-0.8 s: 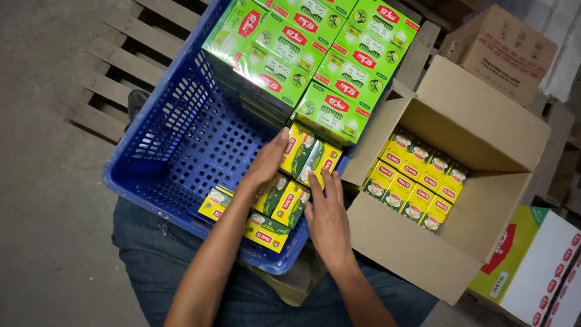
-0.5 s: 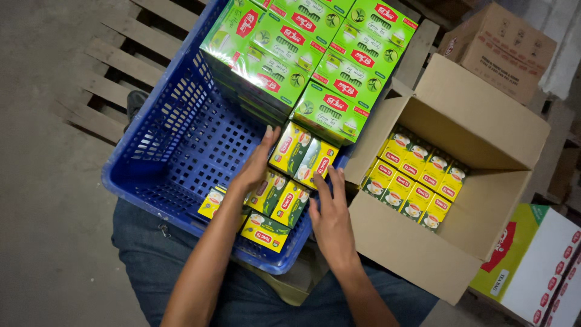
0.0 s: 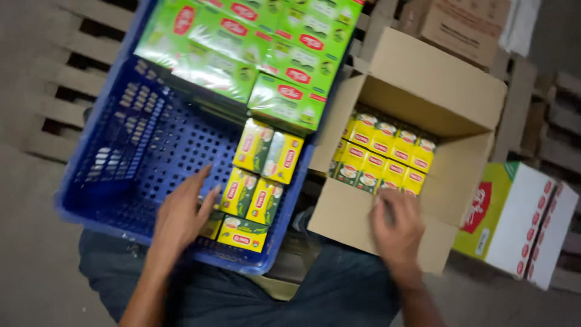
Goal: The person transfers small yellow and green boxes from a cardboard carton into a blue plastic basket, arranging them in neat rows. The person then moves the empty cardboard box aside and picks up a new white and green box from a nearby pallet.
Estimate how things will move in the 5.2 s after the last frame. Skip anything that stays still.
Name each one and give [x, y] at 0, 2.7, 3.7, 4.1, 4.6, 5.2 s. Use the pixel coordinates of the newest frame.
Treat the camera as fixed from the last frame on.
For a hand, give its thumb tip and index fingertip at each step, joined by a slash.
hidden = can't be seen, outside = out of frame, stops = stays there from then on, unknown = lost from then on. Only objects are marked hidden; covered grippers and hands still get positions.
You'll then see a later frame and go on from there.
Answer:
small yellow and green tea box: [403, 145] [421, 139] [253, 225] [257, 212] [269, 208] [270, 203]
left hand: [216, 195]/[212, 172] [186, 223]/[189, 212] [234, 229]/[241, 206] [254, 221]/[246, 194] [257, 215]/[255, 195] [257, 211]/[255, 191]
right hand: [380, 207]/[378, 197] [436, 141]/[439, 132] [252, 260]/[238, 264] [265, 257]/[256, 246] [300, 248]/[295, 239] [342, 217]/[361, 196]

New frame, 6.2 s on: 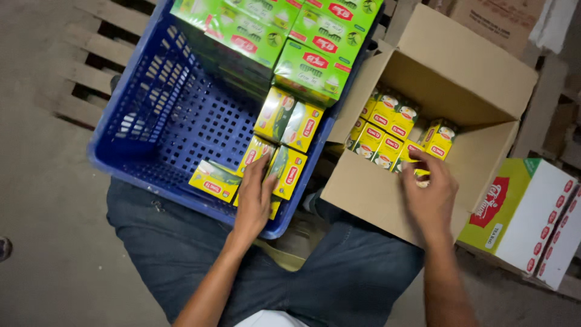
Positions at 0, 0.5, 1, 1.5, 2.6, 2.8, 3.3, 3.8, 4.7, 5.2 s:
small yellow and green tea box: [404, 119] [404, 119] [404, 119] [405, 119] [432, 111] [417, 119] [294, 176] [246, 158] [264, 157] [262, 156]
left hand: [275, 179]/[269, 157] [250, 202]/[251, 187] [244, 200]/[246, 186] [246, 199]/[247, 185] [248, 202]/[248, 185] [246, 201]/[249, 184] [252, 191]/[258, 170] [241, 170]/[234, 147] [259, 167]/[249, 149] [278, 164]/[261, 126]
right hand: [406, 170]/[413, 159] [413, 123]/[419, 124] [396, 118]/[410, 127] [391, 117]/[422, 124] [441, 121]/[446, 111] [415, 137]/[429, 116] [308, 191]/[292, 192] [285, 196]/[278, 183] [279, 202]/[281, 170] [281, 203]/[284, 166]

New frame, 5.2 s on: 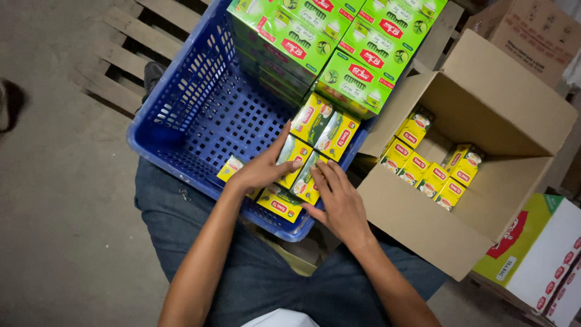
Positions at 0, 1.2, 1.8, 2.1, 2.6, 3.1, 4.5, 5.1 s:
small yellow and green tea box: [433, 181] [433, 181] [433, 181] [433, 181] [433, 181] [425, 187] [433, 156] [294, 191]
left hand: [310, 171]/[296, 131] [310, 166]/[304, 118] [310, 147]/[299, 117] [293, 150]/[287, 123] [249, 198]/[249, 190] [243, 191]/[239, 183] [255, 194]/[254, 182] [290, 198]/[279, 165]
right hand: [304, 209]/[313, 174] [302, 206]/[324, 158] [299, 207]/[331, 158] [333, 203]/[351, 176] [446, 171]/[441, 157] [424, 195]/[420, 170] [455, 158]/[444, 157] [298, 221]/[307, 185]

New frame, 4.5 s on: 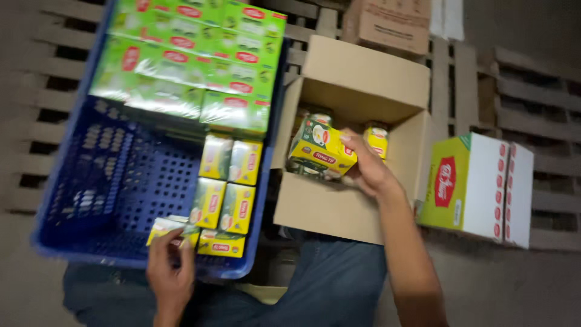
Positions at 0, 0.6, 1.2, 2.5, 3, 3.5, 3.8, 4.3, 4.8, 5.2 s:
small yellow and green tea box: [324, 150] [216, 230] [148, 226] [184, 242] [184, 242] [187, 241] [198, 243] [226, 245] [231, 242] [225, 247]
left hand: [186, 247]/[182, 236] [214, 239]/[198, 211] [151, 223]/[137, 203] [200, 232]/[192, 190] [205, 230]/[196, 189] [196, 227]/[177, 195] [192, 241]/[182, 219] [222, 243]/[202, 214] [231, 249]/[203, 209] [172, 180]/[180, 173]
right hand: [343, 144]/[337, 146] [232, 256]/[224, 220] [245, 234]/[244, 207] [227, 228]/[217, 209] [192, 210]/[185, 185] [201, 201]/[206, 187] [204, 195]/[206, 187] [203, 195]/[208, 188] [203, 195]/[206, 187] [203, 198]/[198, 185]

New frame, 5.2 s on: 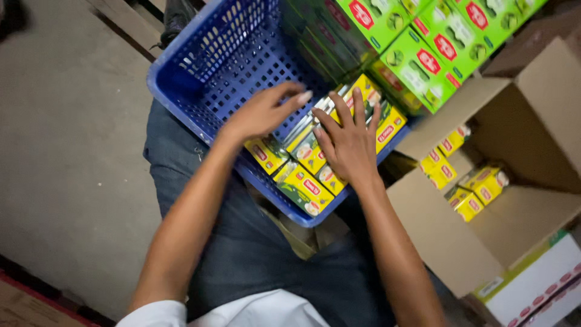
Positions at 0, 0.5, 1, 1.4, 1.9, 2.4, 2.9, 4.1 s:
left hand: [311, 101]/[307, 94] [351, 87]/[345, 90] [351, 91]/[340, 97] [351, 81]/[343, 94] [335, 80]/[333, 96] [345, 101]/[333, 98] [352, 93]/[351, 117] [343, 73]/[334, 85]
right hand: [318, 135]/[316, 118] [325, 134]/[341, 97] [321, 137]/[342, 98] [321, 136]/[345, 97] [318, 137]/[339, 100] [317, 138]/[338, 98] [339, 137]/[369, 101] [352, 145]/[368, 123]

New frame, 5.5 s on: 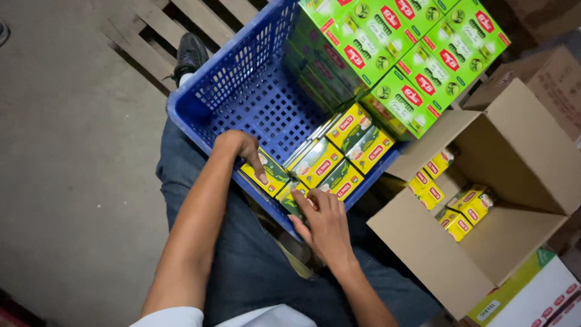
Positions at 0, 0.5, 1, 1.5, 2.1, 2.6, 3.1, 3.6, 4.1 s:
small yellow and green tea box: [432, 196] [432, 196] [432, 196] [432, 196] [434, 201] [447, 202] [475, 193] [335, 166] [269, 150]
left hand: [263, 185]/[258, 166] [270, 190]/[260, 168] [259, 182]/[260, 139] [252, 148]/[248, 151] [244, 141]/[237, 145] [236, 137]/[234, 140] [273, 148]/[276, 140] [330, 164]/[321, 134] [274, 147]/[274, 129]
right hand: [292, 222]/[294, 197] [294, 224]/[293, 203] [296, 228]/[291, 211] [469, 224]/[473, 210] [428, 189]/[425, 183] [442, 196]/[446, 191] [474, 190]/[483, 194] [340, 199]/[348, 153] [356, 175]/[363, 153]

